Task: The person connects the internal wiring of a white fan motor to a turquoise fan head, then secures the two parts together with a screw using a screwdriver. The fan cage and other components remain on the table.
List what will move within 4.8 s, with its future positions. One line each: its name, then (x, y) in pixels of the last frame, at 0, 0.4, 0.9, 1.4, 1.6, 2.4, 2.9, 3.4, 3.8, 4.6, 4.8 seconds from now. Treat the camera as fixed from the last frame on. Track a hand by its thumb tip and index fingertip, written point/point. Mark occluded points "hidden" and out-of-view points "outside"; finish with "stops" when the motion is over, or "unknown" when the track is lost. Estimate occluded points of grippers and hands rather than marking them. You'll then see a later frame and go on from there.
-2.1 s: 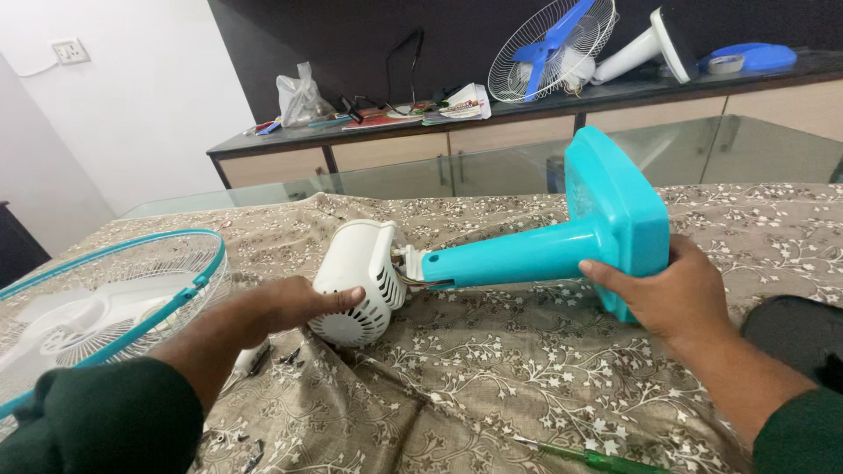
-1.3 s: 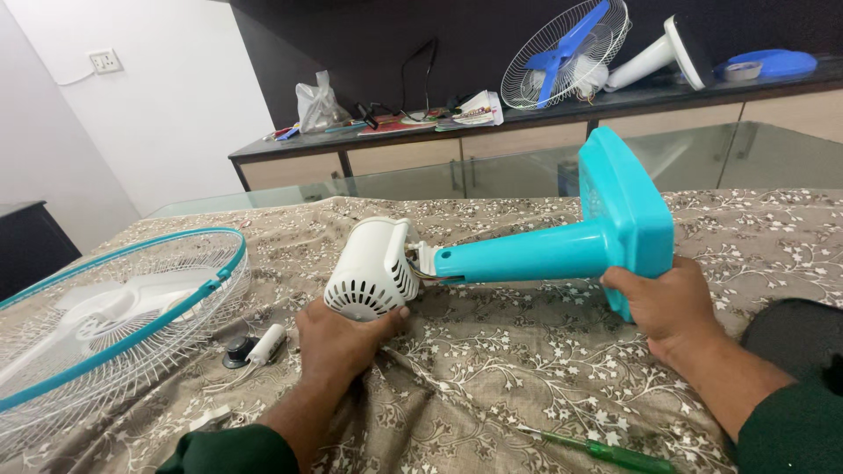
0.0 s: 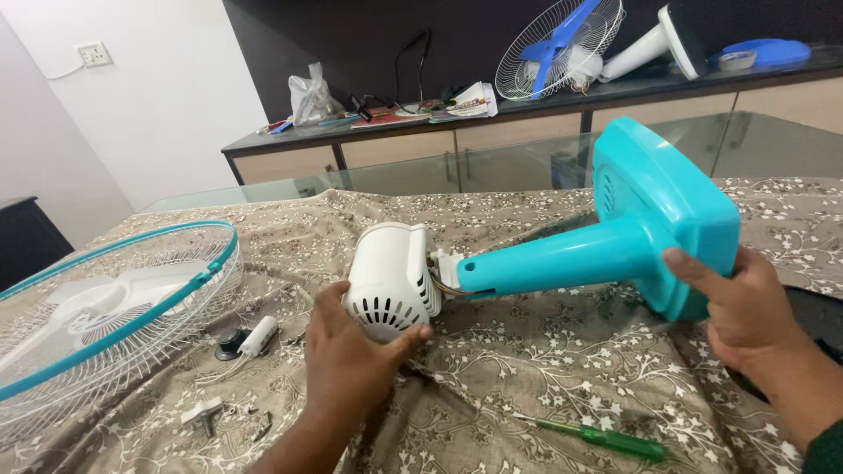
turquoise fan stand with white motor: (560, 259) (555, 240) stops
metal screw: hidden hidden hidden hidden (570, 375) (469, 252) hidden hidden hidden hidden hidden
small metal nut: hidden (320, 357) (374, 349) (433, 341) (462, 337) hidden hidden hidden hidden hidden hidden
left hand: (424, 335)/(341, 290) (288, 324)/(287, 319) (326, 344)/(319, 347) (401, 327)/(419, 342) (449, 330)/(468, 340) (496, 303)/(495, 290) (484, 300)/(490, 290) (485, 298)/(491, 288) stops
right hand: (678, 259)/(683, 245) (726, 201)/(722, 201) (539, 320)/(532, 312) (564, 375)/(552, 362) (578, 382)/(571, 372) (473, 248)/(478, 231) (469, 266)/(468, 255) (476, 277)/(471, 262) (477, 277)/(473, 260) (471, 268)/(470, 256) (464, 272)/(480, 256)

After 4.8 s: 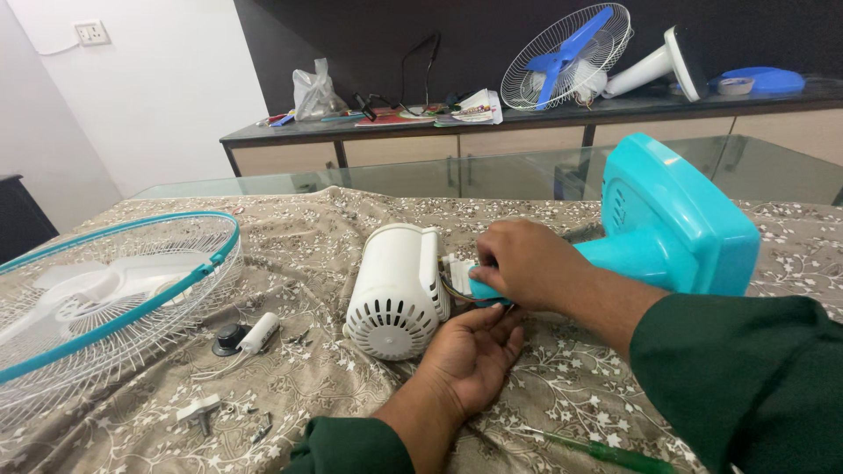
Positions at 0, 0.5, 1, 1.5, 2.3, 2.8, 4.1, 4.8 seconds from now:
green screwdriver: (598, 450) (598, 450) (598, 450) (598, 450) (586, 408) (511, 238) (474, 221) (475, 225)
left hand: (495, 306)/(503, 296) (491, 306)/(501, 298) (491, 305)/(500, 297) (490, 304)/(499, 297) (478, 291)/(496, 293) (469, 285)/(495, 287) (478, 290)/(499, 293) (477, 290)/(497, 294)
right hand: (473, 278)/(490, 264) (474, 277)/(487, 266) (474, 277)/(493, 267) (474, 277)/(492, 270) (589, 426)/(590, 411) (514, 235)/(508, 222) (457, 202)/(454, 181) (460, 210)/(463, 178)

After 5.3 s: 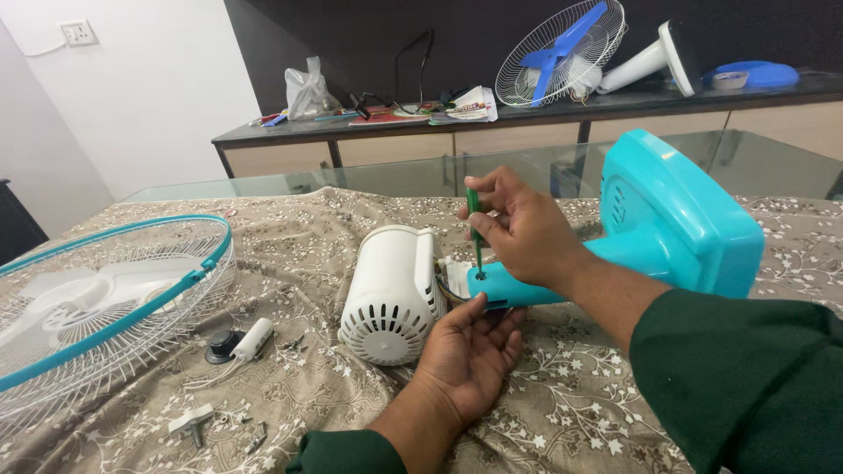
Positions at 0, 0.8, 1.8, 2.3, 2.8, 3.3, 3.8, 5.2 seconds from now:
left hand: (480, 293)/(500, 296) (482, 293)/(503, 297) (480, 294)/(501, 298) (480, 295)/(500, 297) (481, 294)/(503, 297) (480, 295)/(502, 298) (479, 294)/(501, 296) (473, 192)/(490, 190)
right hand: (468, 216)/(474, 188) (455, 232)/(452, 192) (468, 234)/(474, 189) (456, 235)/(455, 189) (453, 240)/(447, 194) (458, 243)/(449, 199) (458, 242)/(454, 197) (477, 240)/(467, 233)

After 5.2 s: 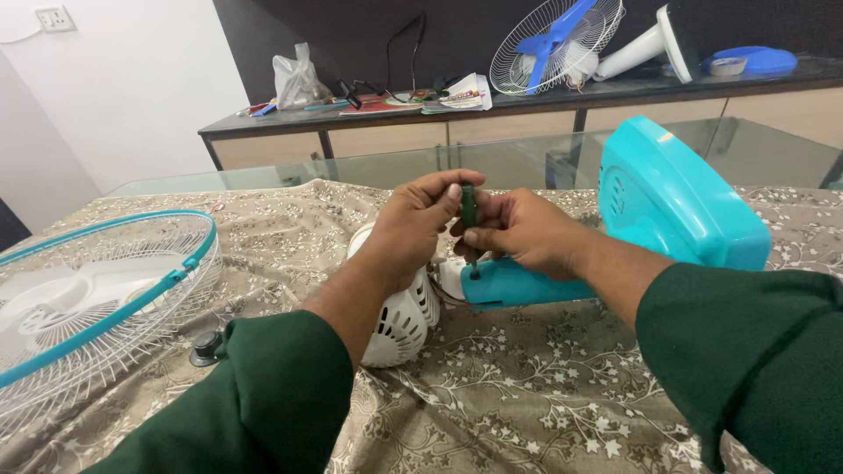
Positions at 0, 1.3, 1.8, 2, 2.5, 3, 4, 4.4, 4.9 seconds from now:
left hand: (461, 186)/(479, 184) (472, 201)/(486, 184) (466, 194)/(471, 157) (470, 221)/(440, 199) (493, 316)/(498, 315) (484, 316)/(489, 315) (488, 314)/(496, 313) stops
right hand: (466, 238)/(456, 229) (456, 244)/(461, 232) (463, 233)/(460, 230) (466, 232)/(462, 194) (470, 223)/(466, 177) (454, 227)/(460, 180) (458, 235)/(465, 189) stops

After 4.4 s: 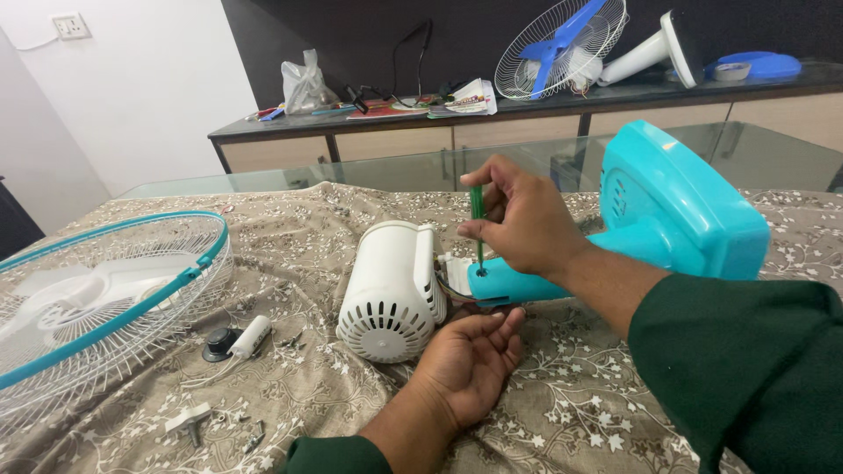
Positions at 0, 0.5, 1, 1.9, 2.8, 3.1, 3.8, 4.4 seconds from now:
right hand: (467, 232)/(469, 193) (464, 232)/(471, 189) (461, 231)/(456, 187) (467, 229)/(474, 184) (475, 235)/(474, 181) (471, 231)/(490, 179) (470, 219)/(476, 184) (464, 224)/(482, 174)

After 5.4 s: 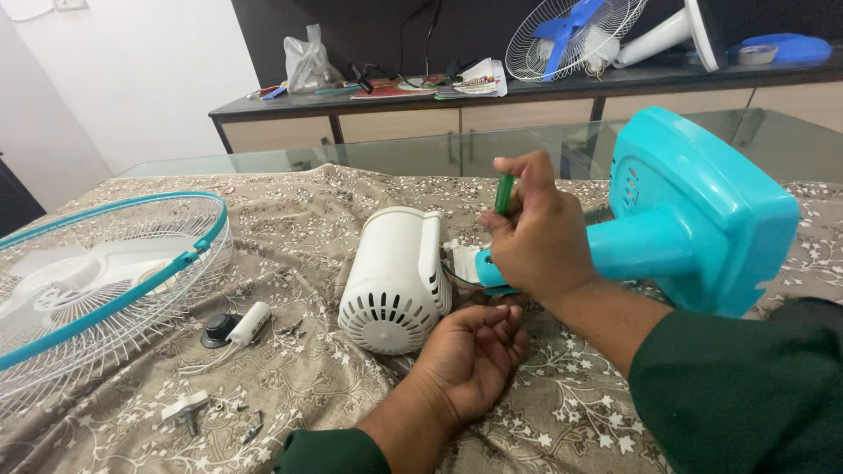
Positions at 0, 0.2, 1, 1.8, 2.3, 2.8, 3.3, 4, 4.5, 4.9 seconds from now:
turquoise fan stand with white motor: (602, 249) (602, 249) (602, 249) (602, 249) (602, 249) (602, 249) (602, 249) (602, 249) (602, 249) (566, 261)
green screwdriver: (502, 204) (505, 204) (486, 205) (604, 250) (598, 340) (529, 331) (180, 364) (264, 378) (284, 362) (300, 350)
left hand: (499, 307)/(502, 309) (498, 307)/(503, 308) (499, 306)/(500, 308) (495, 304)/(500, 303) (540, 319)/(530, 307) (522, 373)/(525, 358) (189, 385)/(177, 363) (265, 382)/(263, 354) (326, 299)/(313, 297) (384, 229)/(377, 275)
right hand: (483, 214)/(504, 165) (483, 216)/(513, 166) (480, 214)/(477, 165) (591, 253)/(622, 200) (587, 333)/(608, 294) (512, 339)/(530, 305) (477, 400)/(497, 374) (481, 395)/(501, 374) (496, 353)/(511, 355) (612, 237)/(589, 269)

